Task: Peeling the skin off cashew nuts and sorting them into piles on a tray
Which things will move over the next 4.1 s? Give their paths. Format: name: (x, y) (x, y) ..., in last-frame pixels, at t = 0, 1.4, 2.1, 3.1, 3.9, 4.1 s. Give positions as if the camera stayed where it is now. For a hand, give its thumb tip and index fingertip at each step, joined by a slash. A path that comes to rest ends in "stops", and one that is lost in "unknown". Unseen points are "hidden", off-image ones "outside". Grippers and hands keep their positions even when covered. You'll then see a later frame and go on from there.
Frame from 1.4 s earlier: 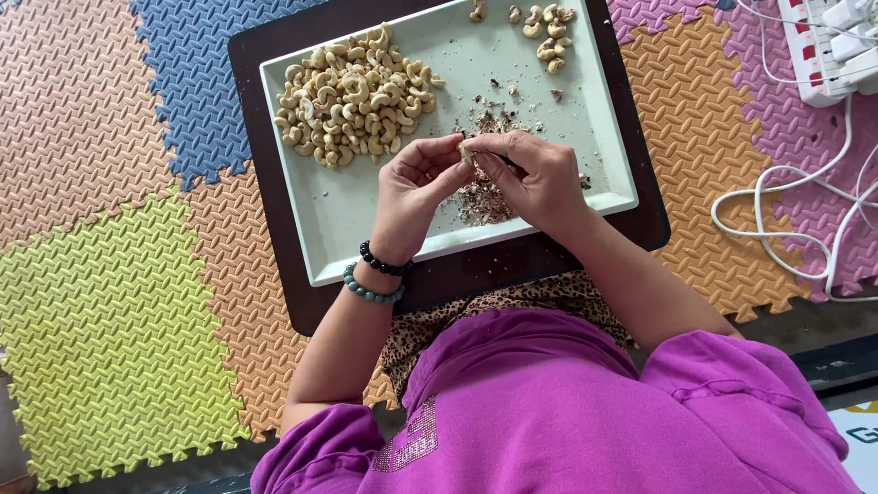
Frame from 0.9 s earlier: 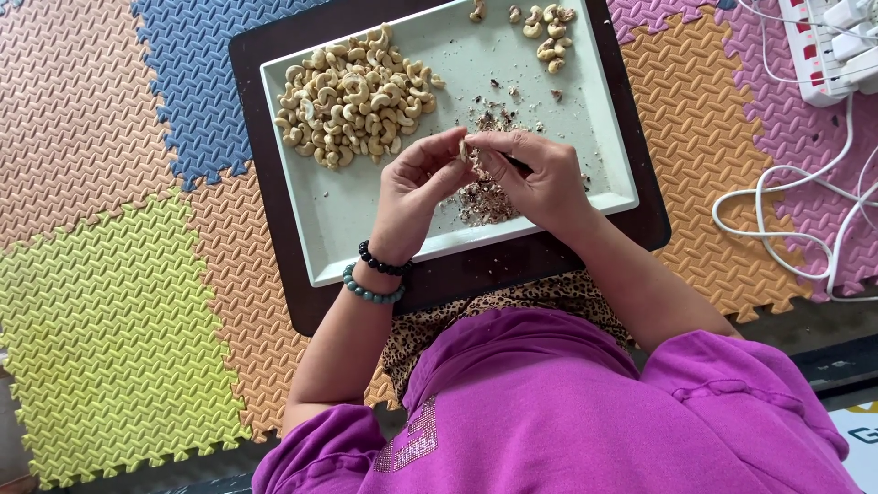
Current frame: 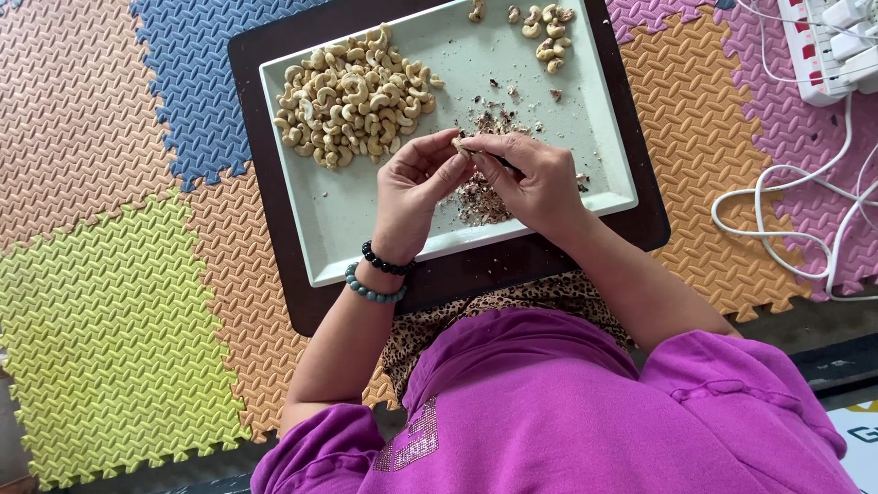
right hand: (477, 154)/(469, 145) (468, 155)/(456, 140) (472, 158)/(462, 149) (471, 155)/(462, 125) (474, 155)/(462, 146) (474, 157)/(463, 147)

